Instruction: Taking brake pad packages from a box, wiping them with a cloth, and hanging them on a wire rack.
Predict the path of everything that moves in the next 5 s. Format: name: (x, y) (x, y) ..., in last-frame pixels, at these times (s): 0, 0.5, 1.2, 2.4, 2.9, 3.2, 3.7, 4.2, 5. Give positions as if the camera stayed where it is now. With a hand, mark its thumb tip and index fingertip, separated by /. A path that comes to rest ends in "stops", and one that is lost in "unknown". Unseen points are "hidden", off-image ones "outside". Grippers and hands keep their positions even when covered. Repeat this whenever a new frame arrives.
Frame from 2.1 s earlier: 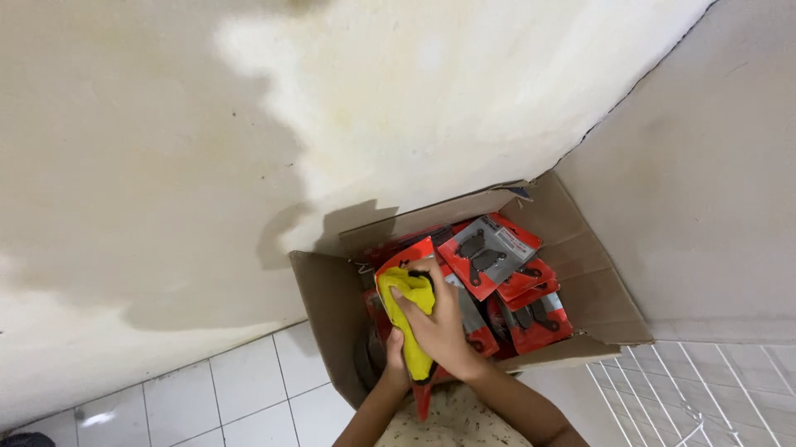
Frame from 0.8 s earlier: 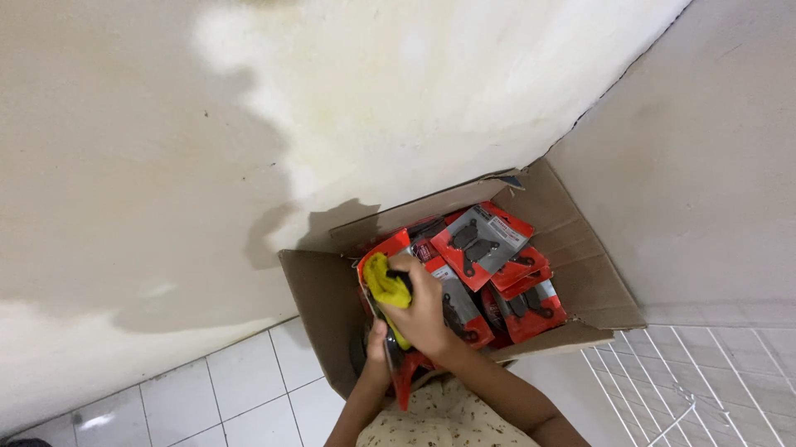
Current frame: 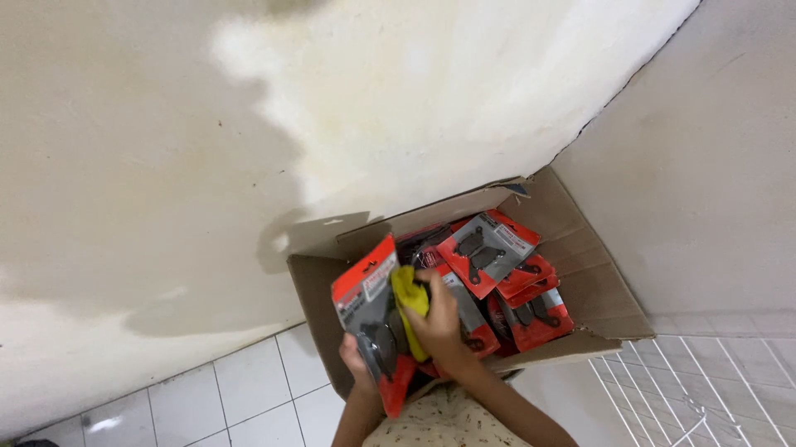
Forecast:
yellow cloth with black edge: (410, 304) (436, 329) (408, 366) (431, 316) (467, 304) (399, 353) (398, 318) (389, 309) (410, 267)
red and grey Yamaha brake pad package: (376, 325) (370, 297) (354, 306) (358, 295) (369, 300) (383, 288) (379, 295) (403, 314) (391, 319)
left hand: (348, 336)/(380, 307) (322, 310)/(330, 295) (373, 343)/(351, 293) (313, 318)/(355, 267) (324, 321)/(369, 272) (350, 334)/(384, 310) (349, 322)/(379, 296) (376, 321)/(392, 303) (366, 333)/(395, 304)
right hand: (405, 300)/(421, 277) (421, 330)/(436, 302) (396, 351)/(396, 334) (421, 305)/(427, 290) (468, 283)/(469, 271) (396, 335)/(408, 311) (386, 321)/(393, 290) (374, 293)/(379, 268) (399, 257)/(406, 235)

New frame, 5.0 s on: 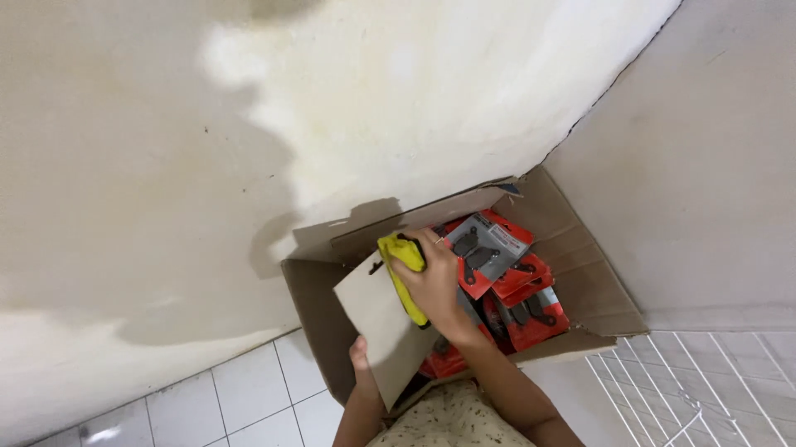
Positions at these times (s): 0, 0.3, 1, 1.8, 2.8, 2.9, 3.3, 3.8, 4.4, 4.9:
yellow cloth with black edge: (404, 271) (397, 288) (416, 295) (405, 292) (410, 291) (388, 319) (421, 292) (421, 265) (438, 310) hidden
red and grey Yamaha brake pad package: (388, 323) (396, 330) (346, 305) (387, 312) (406, 335) (408, 323) (371, 329) (405, 331) (377, 303) (487, 361)
left hand: (363, 338)/(391, 308) (373, 346)/(401, 316) (366, 378)/(396, 314) (367, 334)/(390, 303) (386, 382)/(410, 340) (386, 375)/(413, 341) (338, 360)/(368, 316) (372, 327)/(402, 304) (377, 335)/(375, 284) unknown
right hand: (394, 261)/(399, 239) (379, 284)/(388, 255) (410, 289)/(418, 266) (389, 298)/(404, 272) (400, 281)/(405, 267) (374, 321)/(379, 302) (417, 290)/(423, 271) (408, 269)/(417, 244) (421, 337)/(437, 292) unknown

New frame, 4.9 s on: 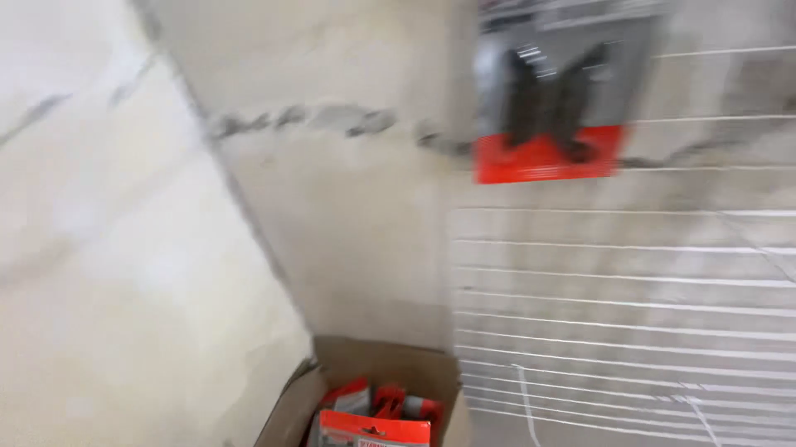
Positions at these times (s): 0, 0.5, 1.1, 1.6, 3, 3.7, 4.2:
yellow cloth with black edge: hidden hidden hidden hidden outside (315, 434) outside
red and grey Yamaha brake pad package: outside (493, 424) outside outside hidden hidden hidden

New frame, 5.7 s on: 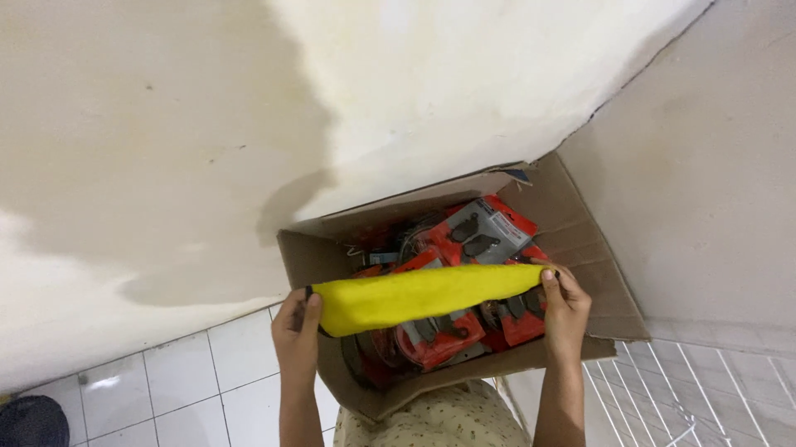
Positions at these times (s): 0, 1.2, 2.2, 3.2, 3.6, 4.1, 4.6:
yellow cloth with black edge: (425, 296) (384, 303) (395, 346) (423, 327) (410, 315) (421, 306) (487, 305)
left hand: (316, 300)/(320, 296) (401, 331)/(393, 328) (371, 340)/(370, 329) (395, 350)/(396, 316) (386, 327)/(377, 289) (377, 325)/(392, 315) (391, 274)/(388, 257)
right hand: (545, 270)/(536, 262) (410, 328)/(409, 310) (421, 346)/(416, 319) (467, 306)/(465, 311) (450, 323)/(449, 277) (497, 306)/(434, 282) (510, 300)/(501, 271)

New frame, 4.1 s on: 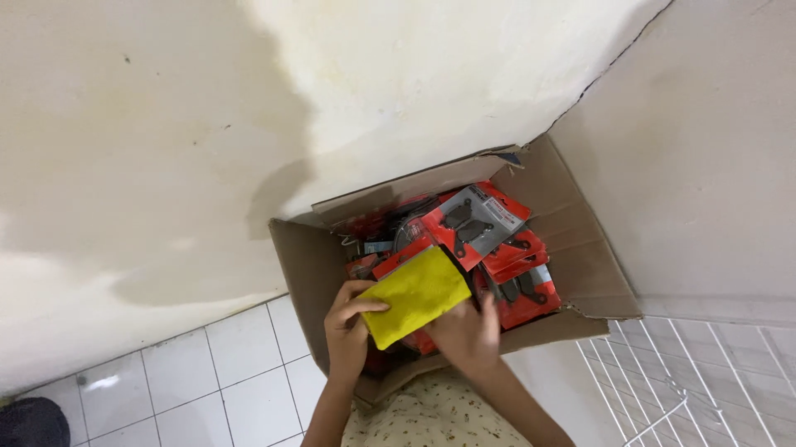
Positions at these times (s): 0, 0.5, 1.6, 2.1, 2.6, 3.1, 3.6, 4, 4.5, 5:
yellow cloth with black edge: (415, 296) (482, 292) (457, 328) (466, 315) (469, 298) (439, 307) (418, 296) (403, 327) (384, 331) (377, 331)
red and grey brake pad package with curled card: (471, 225) (471, 225) (458, 231) (424, 240) (342, 283) (341, 277) (322, 277) (307, 286) (305, 280) (305, 277)
left hand: (373, 316)/(386, 305) (384, 264)/(381, 248) (474, 266)/(462, 219) (403, 229)/(439, 219) (278, 277)/(363, 228) (279, 282)/(340, 223) (272, 298)/(330, 229) (257, 322)/(312, 232) (256, 313)/(305, 237) (255, 313)/(312, 236)
right hand: (490, 291)/(428, 270) (504, 285)/(494, 256) (467, 339)/(466, 322) (463, 320)/(463, 310) (459, 296)/(465, 261) (431, 296)/(435, 278) (405, 302)/(416, 281) (401, 323)/(404, 307) (389, 344)/(374, 344) (388, 349)/(364, 337)

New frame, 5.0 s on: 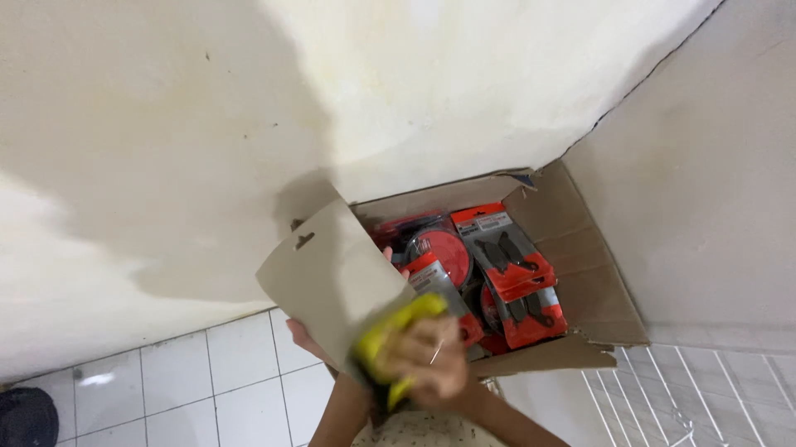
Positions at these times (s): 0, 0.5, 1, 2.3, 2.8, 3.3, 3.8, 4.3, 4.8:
yellow cloth with black edge: (396, 345) (416, 317) (417, 320) (394, 373) (403, 357) (411, 362) (419, 349) (392, 395) (446, 320)
red and grey brake pad package with curled card: (338, 286) (356, 298) (355, 300) (355, 304) (359, 296) (375, 293) (376, 306) (371, 295) (338, 296)
left hand: (280, 317)/(339, 246) (311, 307)/(359, 258) (310, 311)/(361, 256) (326, 321)/(367, 256) (330, 329)/(375, 265) (351, 327)/(396, 297) (336, 330)/(381, 296) (326, 327)/(372, 261) (278, 321)/(338, 248)
right hand: (404, 364)/(383, 350) (429, 334)/(416, 303) (426, 342)/(418, 307) (404, 378)/(397, 334) (407, 351)/(401, 312) (395, 351)/(397, 334) (403, 338)/(406, 318) (382, 395)/(387, 363) (435, 330)/(443, 316)

